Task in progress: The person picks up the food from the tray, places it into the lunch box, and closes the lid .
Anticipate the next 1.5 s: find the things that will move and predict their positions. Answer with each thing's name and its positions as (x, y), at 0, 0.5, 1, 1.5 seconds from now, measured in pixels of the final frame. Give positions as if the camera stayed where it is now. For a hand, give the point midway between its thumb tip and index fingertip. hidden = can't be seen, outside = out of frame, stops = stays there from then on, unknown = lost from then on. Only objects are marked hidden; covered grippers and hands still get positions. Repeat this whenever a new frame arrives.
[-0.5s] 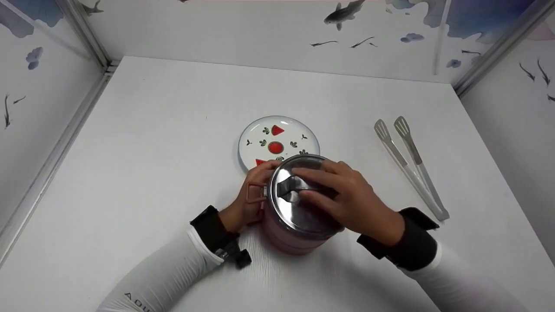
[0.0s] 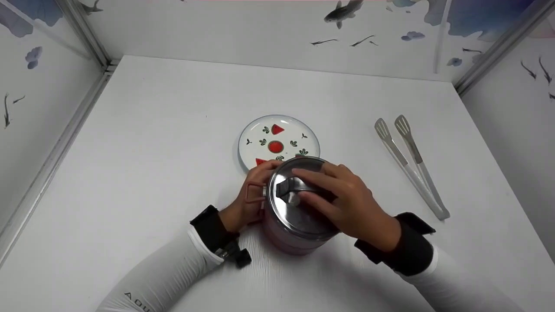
right hand: (301, 187) (325, 171) (341, 165) (333, 166)

